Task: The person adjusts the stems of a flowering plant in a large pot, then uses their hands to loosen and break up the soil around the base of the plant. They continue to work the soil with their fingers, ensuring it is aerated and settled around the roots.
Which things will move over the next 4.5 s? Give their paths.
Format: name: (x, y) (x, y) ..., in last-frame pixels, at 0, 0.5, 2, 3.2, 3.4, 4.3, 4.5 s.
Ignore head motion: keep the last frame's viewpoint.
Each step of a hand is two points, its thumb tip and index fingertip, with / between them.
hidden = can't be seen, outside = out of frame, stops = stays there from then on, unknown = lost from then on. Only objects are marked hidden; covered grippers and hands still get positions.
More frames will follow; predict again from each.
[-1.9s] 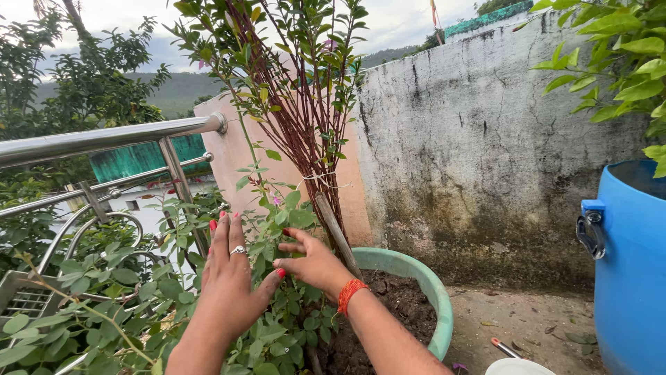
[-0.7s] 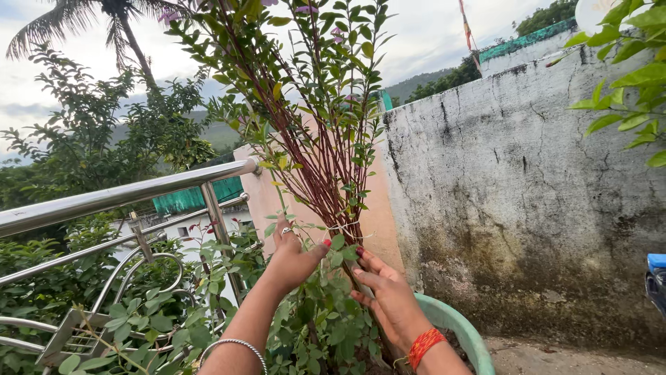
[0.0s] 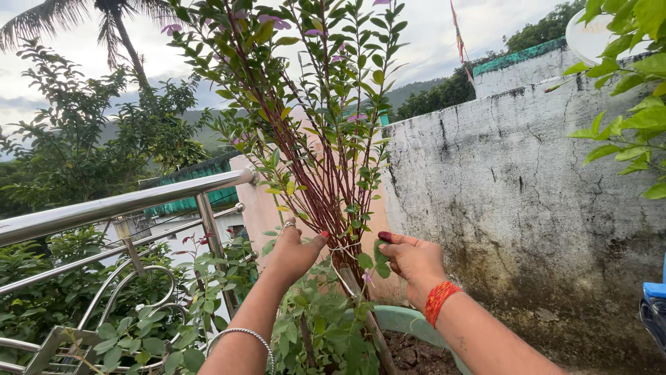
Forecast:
red-stemmed plant with pink flowers: (315, 151) (311, 150) (308, 150) (303, 100) (299, 87) (307, 102) (312, 98)
left hand: (325, 234)/(293, 222) (315, 219)/(302, 217) (305, 193)/(279, 193) (302, 48)/(294, 38) (332, 45)/(325, 28) (357, 76)/(348, 62) (355, 77)/(344, 60)
right hand: (382, 247)/(380, 238) (378, 245)/(373, 237) (335, 191)/(366, 152) (283, 11)/(280, 11) (291, 7)/outside outside outside

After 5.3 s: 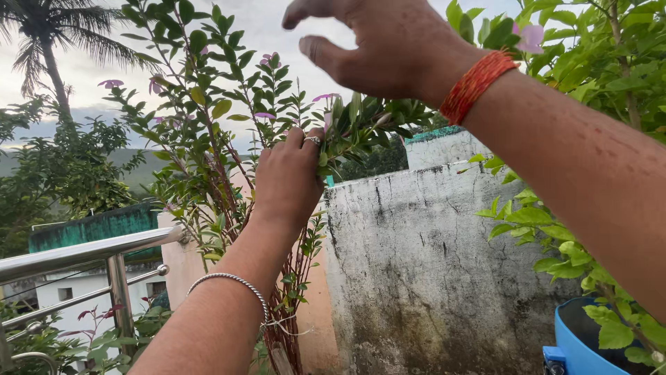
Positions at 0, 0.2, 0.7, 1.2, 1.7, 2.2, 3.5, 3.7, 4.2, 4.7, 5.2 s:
red-stemmed plant with pink flowers: (265, 177) (262, 179) (257, 178) (259, 176) (245, 185) (243, 191) (252, 177) (253, 178) (246, 188) (260, 185) (256, 193)
left hand: (310, 172)/(316, 135) (318, 173)/(323, 139) (312, 160)/(302, 136) (265, 114)/(262, 119) (219, 108)/(229, 117) (246, 124)/(223, 133) (241, 143)/(241, 138) (241, 141)/(240, 143) (237, 142)/(240, 130) (270, 155)/(268, 149) (244, 141)/(220, 143)

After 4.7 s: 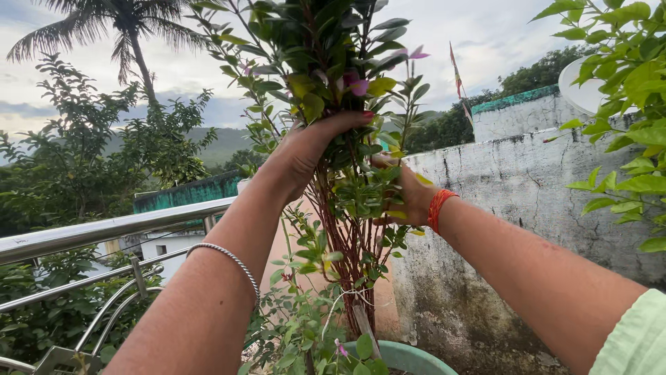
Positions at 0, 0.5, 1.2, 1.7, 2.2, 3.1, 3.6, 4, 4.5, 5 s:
red-stemmed plant with pink flowers: (335, 156) (331, 164) (338, 158) (337, 163) (340, 163) (331, 170) (334, 172) (350, 175) (349, 177) (341, 179)
left hand: (362, 120)/(352, 117) (332, 108)/(303, 113) (351, 112)/(311, 102) (331, 119)/(322, 110) (344, 126)/(342, 121) (224, 161)/(222, 170) (305, 184)/(301, 190) (368, 201)/(340, 215) (351, 217)/(293, 217) (357, 219)/(345, 223)
right hand: (378, 150)/(357, 176) (358, 164)/(343, 173) (387, 140)/(377, 147) (373, 156)/(367, 171) (380, 163)/(366, 177) (392, 205)/(405, 196) (339, 249)/(366, 236) (360, 255)/(358, 250) (352, 252)/(360, 251) (377, 228)/(367, 229)

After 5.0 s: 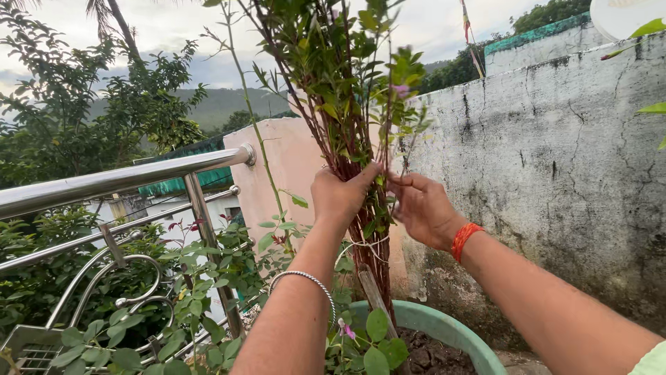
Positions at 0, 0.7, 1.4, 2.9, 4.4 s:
red-stemmed plant with pink flowers: (349, 120) (333, 127) (313, 121) (339, 131) (374, 272)
left hand: (372, 166)/(355, 173) (354, 170)/(349, 178) (353, 164)/(303, 188) (348, 196)/(336, 203) (389, 281)/(384, 265)
right hand: (396, 178)/(382, 180) (382, 156)/(362, 169) (377, 172)/(373, 183) (370, 205)/(387, 188) (428, 337)/(416, 323)

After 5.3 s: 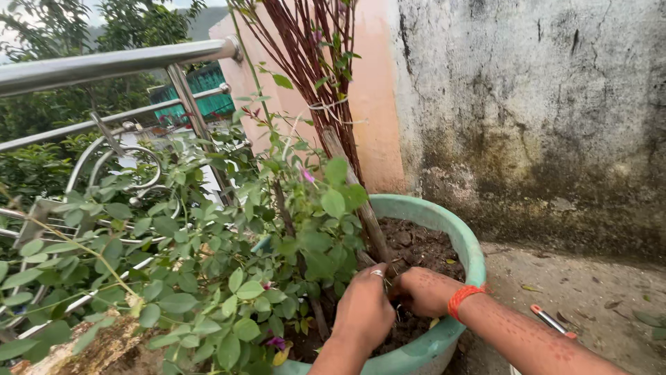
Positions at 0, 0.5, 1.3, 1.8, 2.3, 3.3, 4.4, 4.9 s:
pale dry leaf scrap: hidden hidden (393, 292) (492, 226) (516, 252) (566, 306) stops
left hand: (380, 293)/(383, 265) (383, 310)/(376, 281) (388, 317)/(370, 289) (393, 322)/(366, 290) (388, 325)/(363, 292) (388, 330)/(362, 293) (388, 333)/(363, 298) (387, 332)/(364, 299)
right hand: (407, 306)/(393, 301) (408, 316)/(391, 310) (416, 295)/(407, 291) (507, 219)/(497, 211) (550, 232)/(535, 221) (417, 302)/(397, 293) (415, 290)/(407, 276) (405, 307)/(389, 294)

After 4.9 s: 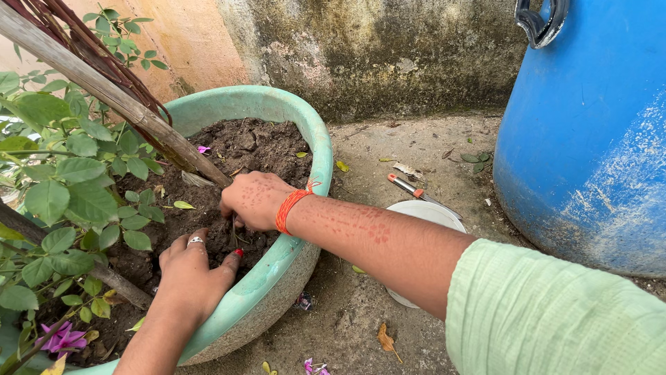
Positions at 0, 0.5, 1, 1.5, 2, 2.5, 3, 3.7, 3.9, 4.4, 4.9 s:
small thin twig: (232, 224) (220, 194) hidden hidden hidden hidden hidden hidden hidden hidden hidden
left hand: (234, 259)/(200, 231) (233, 259)/(200, 233) (261, 237)/(239, 191) (255, 216)/(248, 198) (249, 215)/(236, 184) (246, 225)/(243, 220) (239, 196)/(237, 187) (228, 196)/(222, 197) (228, 195)/(224, 198) (234, 203)/(231, 205) (224, 225)/(220, 228)
right hand: (246, 225)/(224, 217) (248, 190)/(240, 177) (342, 127)/(335, 114) (379, 128)/(366, 104) (273, 170)/(249, 153) (270, 207)/(263, 200) (272, 205)/(264, 199) (266, 195)/(259, 192) (268, 198)/(261, 193) (275, 197)/(273, 193) (275, 198)/(265, 191)

